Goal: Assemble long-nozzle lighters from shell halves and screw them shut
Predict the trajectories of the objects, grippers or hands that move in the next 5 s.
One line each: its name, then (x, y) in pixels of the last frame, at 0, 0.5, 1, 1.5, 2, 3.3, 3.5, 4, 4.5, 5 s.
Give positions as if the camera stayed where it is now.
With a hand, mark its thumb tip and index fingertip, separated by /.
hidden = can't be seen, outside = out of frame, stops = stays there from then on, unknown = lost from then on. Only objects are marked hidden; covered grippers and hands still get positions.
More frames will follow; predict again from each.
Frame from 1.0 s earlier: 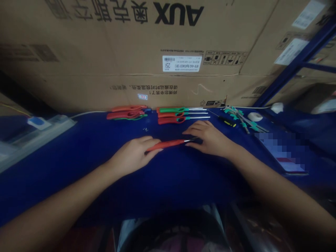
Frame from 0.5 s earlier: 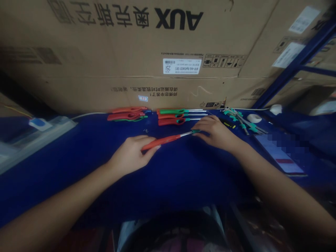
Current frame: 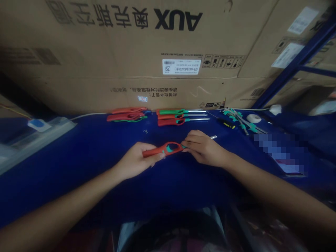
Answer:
red long-nozzle lighter: (173, 148) (175, 146) (177, 147) (179, 146) (182, 149) (188, 154) stops
black and yellow screwdriver: (225, 122) (225, 122) (225, 122) (221, 120) (189, 128) (188, 127) (187, 130) (184, 133) stops
left hand: (166, 156)/(161, 162) (166, 153)/(165, 146) (161, 153)/(160, 145) (157, 154)/(159, 147) (163, 160)/(165, 152) (171, 166)/(171, 154) (170, 163)/(170, 150) (168, 158)/(168, 160) (169, 159)/(170, 162) (170, 159)/(170, 163)
right hand: (184, 150)/(180, 148) (184, 144)/(183, 144) (191, 142)/(184, 140) (224, 124)/(224, 120) (185, 128)/(182, 125) (200, 107)/(193, 120) (199, 109)/(192, 123) (196, 112)/(188, 125) (195, 112)/(188, 125) (197, 116)/(191, 124)

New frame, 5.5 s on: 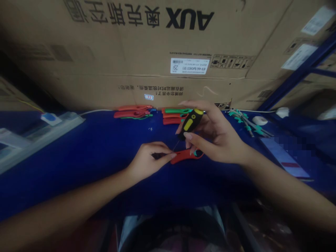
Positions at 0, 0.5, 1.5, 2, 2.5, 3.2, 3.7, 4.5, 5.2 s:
black and yellow screwdriver: (189, 126) (190, 132) (185, 136) (185, 135) (182, 135) (183, 136) stops
left hand: (175, 155)/(175, 157) (177, 159)/(177, 157) (175, 164)/(179, 153) stops
right hand: (186, 142)/(182, 107) (182, 144)/(187, 116) (179, 147)/(179, 124) (180, 144)/(179, 121) (187, 136)/(175, 119) (185, 139)/(178, 120) (189, 135)/(181, 120) (184, 140)/(176, 123) (183, 141)/(177, 125)

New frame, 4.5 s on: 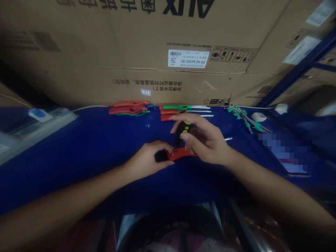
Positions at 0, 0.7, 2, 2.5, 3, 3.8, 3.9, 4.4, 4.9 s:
red long-nozzle lighter: (187, 152) (187, 151) (187, 152) (187, 151) (186, 152) (187, 151) (186, 151) (188, 152) (193, 159)
right hand: (182, 137)/(173, 119) (181, 138)/(175, 121) (184, 138)/(173, 123) (181, 138)/(176, 122) (181, 137)/(171, 114) (181, 139)/(174, 124) (182, 138)/(173, 122) (182, 137)/(166, 122) (173, 141)/(170, 127)

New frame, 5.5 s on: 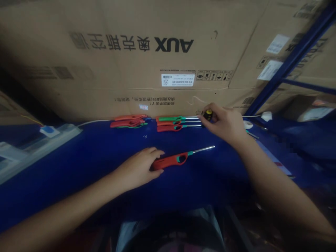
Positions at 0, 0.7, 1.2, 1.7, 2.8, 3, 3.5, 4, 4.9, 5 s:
red long-nozzle lighter: (181, 158) (179, 129) (177, 127) stops
black and yellow screwdriver: (208, 115) (218, 127) hidden hidden (213, 130) stops
red shell half with black end: hidden hidden hidden hidden (154, 121) (178, 140) (190, 152) (181, 150) (175, 149) (175, 150)
red shell half: hidden hidden hidden hidden hidden hidden (188, 157) (182, 152) (178, 145) (181, 142)
left hand: (161, 170)/(165, 155) (167, 134)/(166, 134) (166, 123)/(166, 121) (160, 122)/(161, 117) (148, 127)/(150, 124) (169, 147)/(173, 146) (182, 160)/(186, 156) (172, 157)/(174, 149) (169, 154)/(172, 146) (169, 153)/(171, 144)
right hand: (200, 118)/(205, 114) (218, 136)/(217, 128) (212, 133)/(212, 124) (214, 134)/(207, 124) (189, 134)/(183, 127) (186, 145)/(180, 136) (187, 163)/(185, 159) (193, 158)/(195, 154) (188, 143)/(190, 145) (190, 139)/(192, 143)

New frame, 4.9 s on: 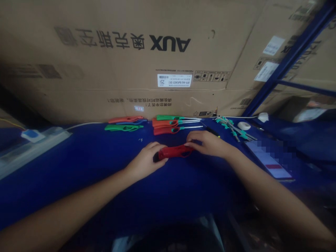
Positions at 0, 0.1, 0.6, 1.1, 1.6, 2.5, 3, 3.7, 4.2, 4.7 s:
red shell half with black end: (172, 153) (172, 154) (172, 150) (175, 149) (176, 149) (171, 149) (164, 150) stops
red shell half: (176, 149) (179, 147) (167, 163) stops
metal nozzle with white wires: hidden hidden hidden hidden hidden (222, 113) (189, 133) (179, 150) (178, 152) (184, 141)
small green trigger piece: hidden hidden hidden hidden hidden (205, 109) (169, 136) (162, 157) (167, 163) (156, 151)
left hand: (166, 158)/(169, 150) (166, 157)/(168, 147) (165, 155)/(167, 146) (169, 158)/(173, 154) (167, 157)/(173, 155) (165, 166)/(170, 160) (161, 155)/(156, 147) (167, 162)/(163, 148) (170, 169)/(168, 150) (161, 155)/(158, 146)
right hand: (186, 146)/(189, 148) (188, 142)/(190, 146) (184, 159)/(188, 159) (185, 155)/(185, 153) (206, 127)/(205, 124) (221, 118)/(224, 118) (191, 136)/(192, 139) (181, 153)/(182, 152) (180, 156)/(181, 153) (187, 146)/(189, 145)

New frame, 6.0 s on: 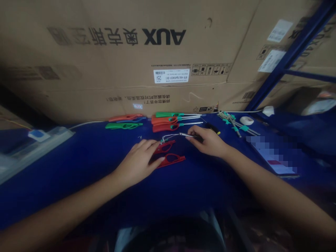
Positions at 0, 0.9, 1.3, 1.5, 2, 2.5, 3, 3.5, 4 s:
red shell half with black end: (163, 147) (152, 150) (154, 146) stops
metal nozzle with white wires: (185, 135) (180, 143) (180, 144) (180, 144) (182, 145) (181, 146) (181, 147) (180, 146) (178, 154)
left hand: (164, 158)/(162, 144) (159, 159)/(162, 145) (156, 155)/(160, 142) (155, 156)/(160, 145) (151, 158)/(159, 148) (151, 159)/(159, 148) (151, 159)/(157, 149) (153, 156)/(156, 150) (154, 159)/(156, 159)
right hand: (188, 139)/(189, 138) (185, 146)/(186, 145) (185, 148)/(186, 145) (186, 148)/(186, 145) (188, 149)/(189, 145) (188, 150)/(188, 147) (187, 150)/(187, 147) (187, 150)/(186, 148) (183, 155)/(181, 153)

